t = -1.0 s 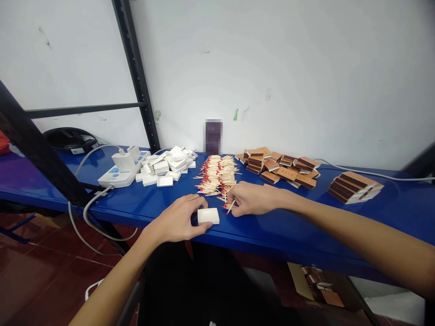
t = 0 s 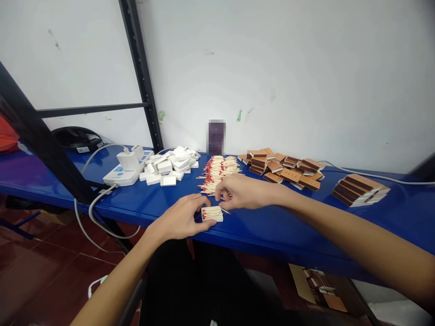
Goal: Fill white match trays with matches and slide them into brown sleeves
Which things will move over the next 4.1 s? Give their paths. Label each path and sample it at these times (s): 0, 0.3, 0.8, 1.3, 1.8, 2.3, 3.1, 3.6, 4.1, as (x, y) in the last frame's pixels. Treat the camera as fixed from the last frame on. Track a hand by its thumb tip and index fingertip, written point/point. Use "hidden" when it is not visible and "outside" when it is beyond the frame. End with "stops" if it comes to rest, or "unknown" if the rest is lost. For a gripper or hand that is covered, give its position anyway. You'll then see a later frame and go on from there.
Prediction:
left hand: (215, 221)/(208, 215) (214, 222)/(208, 215) (212, 222)/(220, 202) (213, 221)/(223, 213) (213, 222)/(221, 211) (207, 216)/(208, 206) unknown
right hand: (224, 207)/(219, 205) (227, 212)/(226, 214) (230, 199)/(223, 203) (222, 200)/(221, 202) (229, 201)/(225, 203) (218, 205)/(216, 209) (252, 198)/(247, 201) (249, 200)/(244, 200) (232, 210)/(236, 212)

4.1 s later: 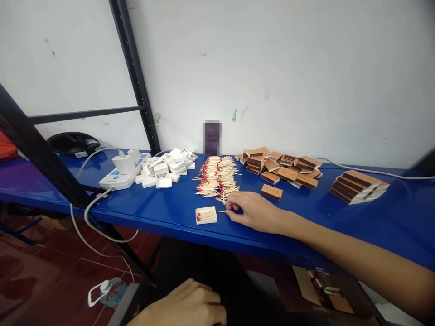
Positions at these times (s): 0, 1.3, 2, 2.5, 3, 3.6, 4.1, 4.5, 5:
left hand: outside (206, 222)/(204, 210) (205, 219)/(202, 209) stops
right hand: (228, 211)/(232, 213) (227, 207)/(229, 210) (226, 200)/(229, 204) (225, 202)/(228, 206) (226, 201)/(227, 206) (229, 200)/(229, 204) (228, 201)/(230, 206) (233, 195)/(230, 197) (232, 194)/(231, 197)

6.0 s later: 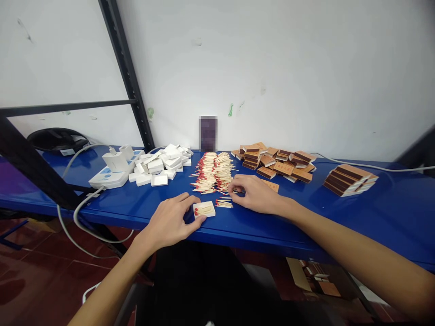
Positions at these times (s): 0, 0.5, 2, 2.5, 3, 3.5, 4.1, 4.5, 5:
left hand: (203, 215)/(200, 205) (203, 215)/(200, 205) (204, 215)/(200, 205) (204, 215)/(201, 205) (204, 215)/(200, 205) (204, 215)/(201, 205) (204, 216)/(201, 207) (205, 218)/(202, 208) (204, 205)/(203, 202)
right hand: (232, 193)/(232, 196) (230, 192)/(231, 196) (243, 192)/(246, 196) (243, 193)/(245, 197) (243, 193)/(245, 198) (228, 193)/(232, 199) (225, 208)/(226, 207) stops

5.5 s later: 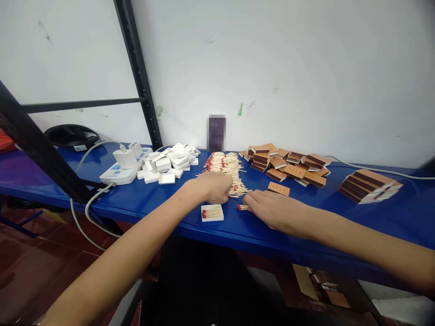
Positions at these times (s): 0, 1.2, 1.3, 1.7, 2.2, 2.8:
bunch of red-tipped matches: (243, 207) (212, 204) (211, 208) (212, 212) hidden hidden
left hand: (224, 199)/(221, 201) (206, 212)/(206, 209) (205, 212)/(204, 206) (209, 220)/(211, 211) stops
right hand: (259, 209)/(251, 210) (216, 206)/(221, 209) (214, 210)/(219, 212) (223, 205)/(224, 209) (238, 203)/(244, 208) (219, 212)/(218, 213)

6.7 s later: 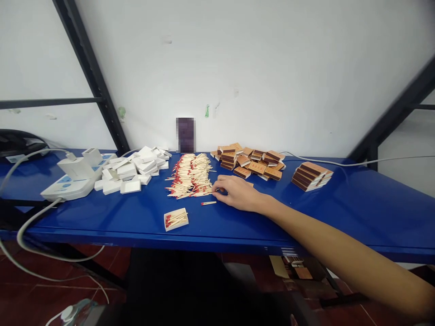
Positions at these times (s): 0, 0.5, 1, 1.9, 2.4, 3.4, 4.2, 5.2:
right hand: (215, 193)/(215, 196) (218, 195)/(219, 198) (209, 195)/(210, 200) (208, 203)/(215, 207) (203, 197)/(202, 201) (205, 200)/(206, 202) (202, 201)/(209, 207) (198, 197)/(197, 200)

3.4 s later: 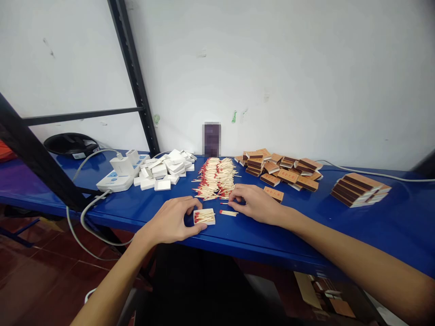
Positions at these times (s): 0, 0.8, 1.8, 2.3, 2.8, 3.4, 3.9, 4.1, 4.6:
left hand: (206, 224)/(200, 214) (205, 224)/(200, 213) (205, 224)/(199, 213) (205, 224)/(200, 213) (204, 224)/(200, 214) (204, 224)/(200, 215) (206, 223)/(201, 213) (205, 223)/(203, 210) (206, 222)/(218, 217)
right hand: (230, 203)/(230, 205) (227, 204)/(234, 210) (223, 199)/(221, 202) (222, 197)/(220, 201) (224, 199)/(225, 202) (228, 200)/(231, 204) (237, 198)/(235, 197) (244, 200)/(240, 200) (237, 199)/(239, 202)

